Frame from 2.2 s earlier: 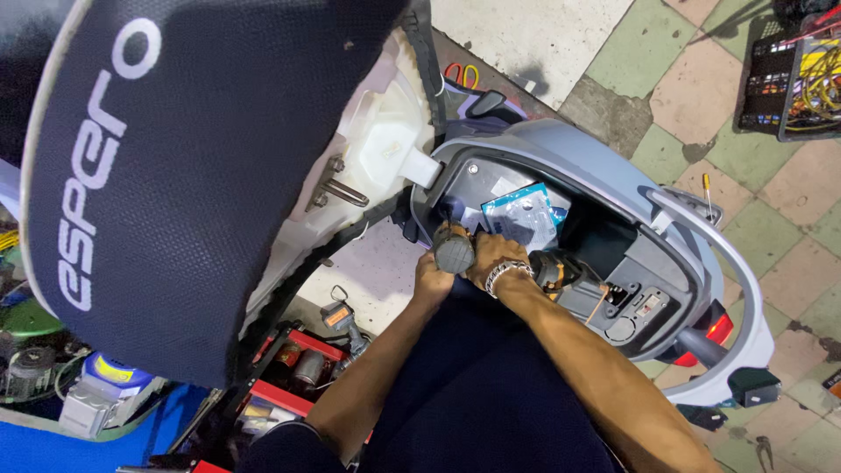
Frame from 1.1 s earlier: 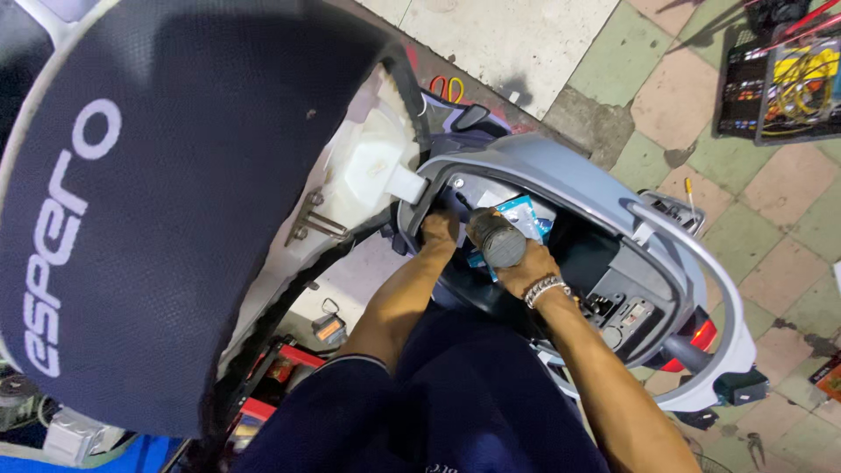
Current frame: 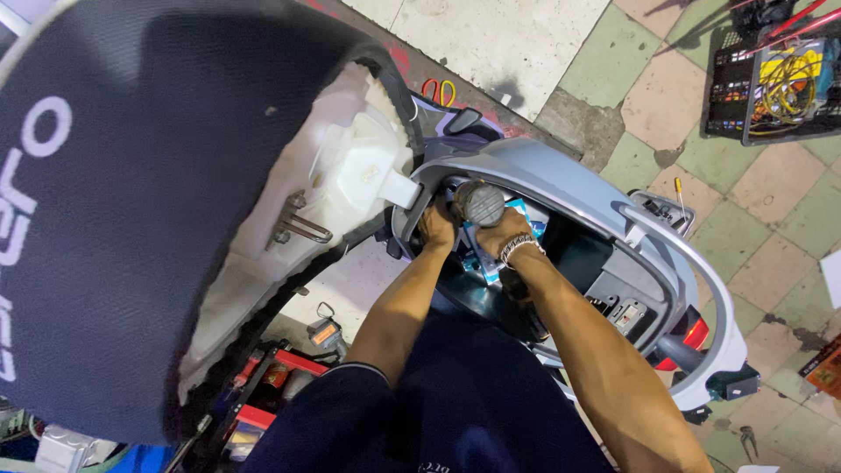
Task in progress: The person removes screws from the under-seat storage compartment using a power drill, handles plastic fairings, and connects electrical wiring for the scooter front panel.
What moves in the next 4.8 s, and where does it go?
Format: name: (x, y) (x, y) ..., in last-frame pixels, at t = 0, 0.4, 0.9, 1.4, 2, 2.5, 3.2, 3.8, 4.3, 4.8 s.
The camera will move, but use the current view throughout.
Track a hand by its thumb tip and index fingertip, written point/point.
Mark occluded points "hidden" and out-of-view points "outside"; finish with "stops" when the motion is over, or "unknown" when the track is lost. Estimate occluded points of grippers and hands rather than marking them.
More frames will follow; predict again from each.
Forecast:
cordless power drill: (488, 219) (493, 225) (598, 334) (650, 440) (604, 438) (538, 351) (537, 359) stops
dark grey scooter storage bin: (552, 265) (552, 265) (552, 265) (552, 265) (552, 265) (552, 265) (552, 265) (554, 286) (536, 292) (591, 333)
small dark bolt: hidden hidden (469, 203) hidden hidden (583, 378) (606, 429) hidden hidden hidden
left hand: (455, 204)/(443, 191) (455, 197)/(445, 189) (486, 195)/(478, 204) (511, 244)/(504, 250) (622, 452)/(618, 438) (582, 389)/(587, 373) (609, 434)/(608, 425) (588, 395)/(590, 385) (543, 394)/(544, 386) (609, 333)/(605, 319)
right hand: (479, 230)/(497, 226) (487, 244)/(507, 235) (561, 342)/(566, 311) (602, 435)/(604, 431) (590, 439)/(592, 427) (532, 350)/(533, 348) (646, 432)/(644, 413) (625, 395)/(628, 383) outside/(684, 455) outside/(690, 456)

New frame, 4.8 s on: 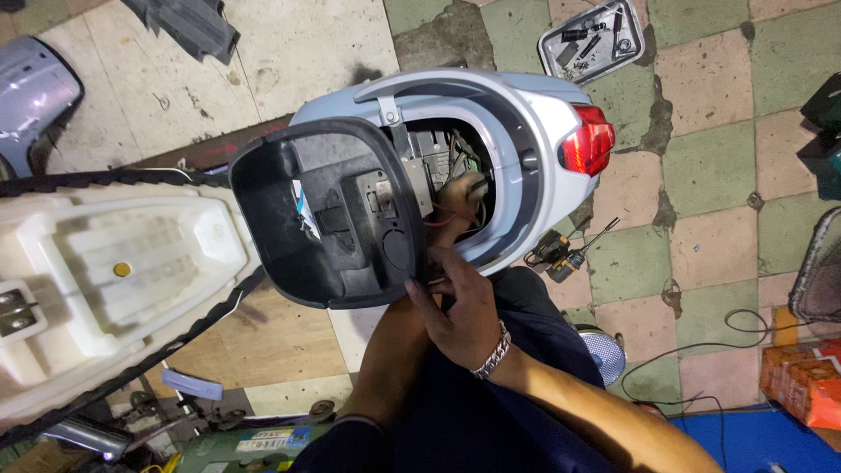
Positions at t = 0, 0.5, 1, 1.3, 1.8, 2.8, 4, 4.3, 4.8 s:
dark grey scooter storage bin: (328, 214) (328, 213) (326, 213) (328, 214) (325, 213) (354, 203) (383, 194) stops
left hand: (485, 189)/(483, 179) (477, 197)/(474, 187) (480, 194)/(479, 186) (477, 204)/(474, 195) (476, 206)/(473, 197) (467, 260)/(466, 246) (386, 225)/(381, 221) (305, 227)/(309, 227) (319, 213)/(316, 216)
right hand: (411, 282)/(420, 252) (409, 277)/(421, 248) (409, 280)/(420, 260) (409, 281)/(418, 258) (406, 278)/(417, 254) (449, 234)/(469, 229) (472, 222)/(496, 218) (354, 266)/(363, 251) (444, 190)/(463, 162)

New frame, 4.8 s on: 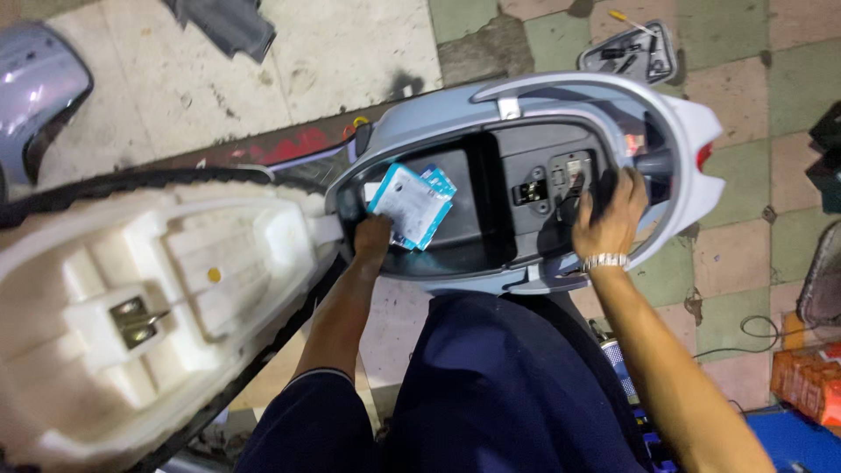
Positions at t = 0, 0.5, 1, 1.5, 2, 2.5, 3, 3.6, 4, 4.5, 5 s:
small dark bolt: hidden hidden (408, 226) (473, 205) (488, 204) (473, 197) (458, 190) (537, 170) hidden hidden hidden
left hand: (389, 220)/(383, 224) (381, 221)/(378, 219) (419, 233)/(418, 221) (481, 212)/(481, 199) (491, 215)/(490, 202) (378, 222)/(374, 213) (464, 196)/(465, 192) (542, 168)/(541, 164) (547, 168)/(542, 165) (540, 174)/(546, 170) (549, 175)/(552, 166)
right hand: (588, 195)/(622, 166) (595, 174)/(624, 143) (597, 171)/(620, 142) (598, 173)/(628, 143) (603, 175)/(633, 145) (593, 175)/(620, 146) (596, 172)/(625, 141) (601, 174)/(626, 136) stops

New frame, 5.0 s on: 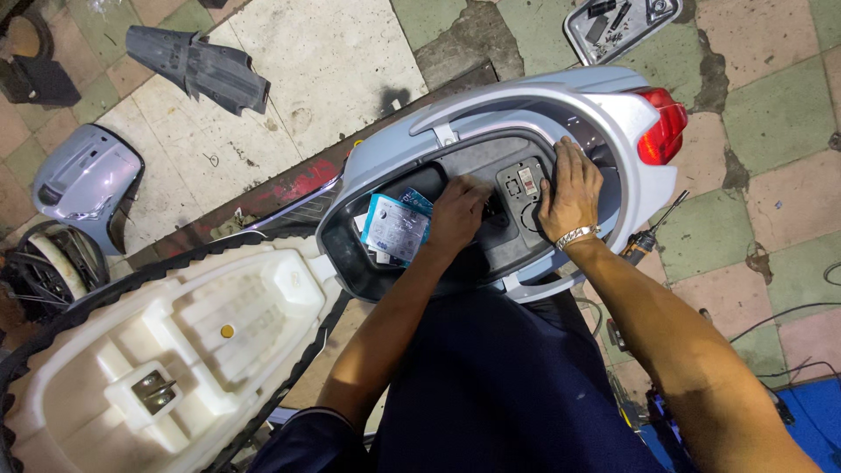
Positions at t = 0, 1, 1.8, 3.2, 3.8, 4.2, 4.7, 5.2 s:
blue and clear plastic packets: (396, 230) (396, 230) (387, 231) (427, 212) stops
left hand: (488, 197)/(489, 188) (489, 198)/(482, 186) (381, 256)/(381, 252) (402, 275)/(406, 269) (382, 275)/(383, 274) (419, 279)/(417, 272) stops
right hand: (547, 183)/(561, 141) (544, 184)/(558, 143) (412, 258)/(391, 253) (427, 249)/(424, 246) (515, 263)/(516, 252) (516, 243)/(516, 232) (489, 234)/(490, 227) (515, 227)/(512, 220)

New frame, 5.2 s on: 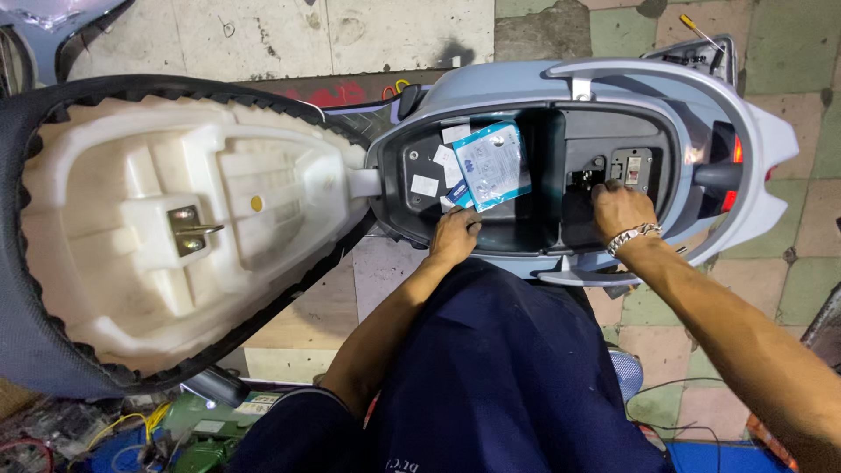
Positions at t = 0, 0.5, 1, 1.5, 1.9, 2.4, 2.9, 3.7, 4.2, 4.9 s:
dark grey scooter storage bin: (526, 181) (526, 181) (526, 181) (526, 181) (521, 187) (511, 189) (497, 185) (516, 179) stops
left hand: (478, 226)/(479, 219) (474, 221)/(473, 214) (474, 221)/(475, 216) (463, 207)/(464, 208) (423, 238)/(420, 234) (434, 233)/(432, 248) (434, 231)/(427, 250) (447, 206)/(448, 208) (417, 166)/(411, 162) (412, 158)/(408, 153)
right hand: (604, 207)/(602, 199) (596, 201)/(599, 188) (606, 208)/(605, 189) (599, 204)/(602, 191) (569, 167)/(579, 155) (478, 109)/(460, 98) (489, 111)/(459, 95) (484, 107)/(459, 88) stops

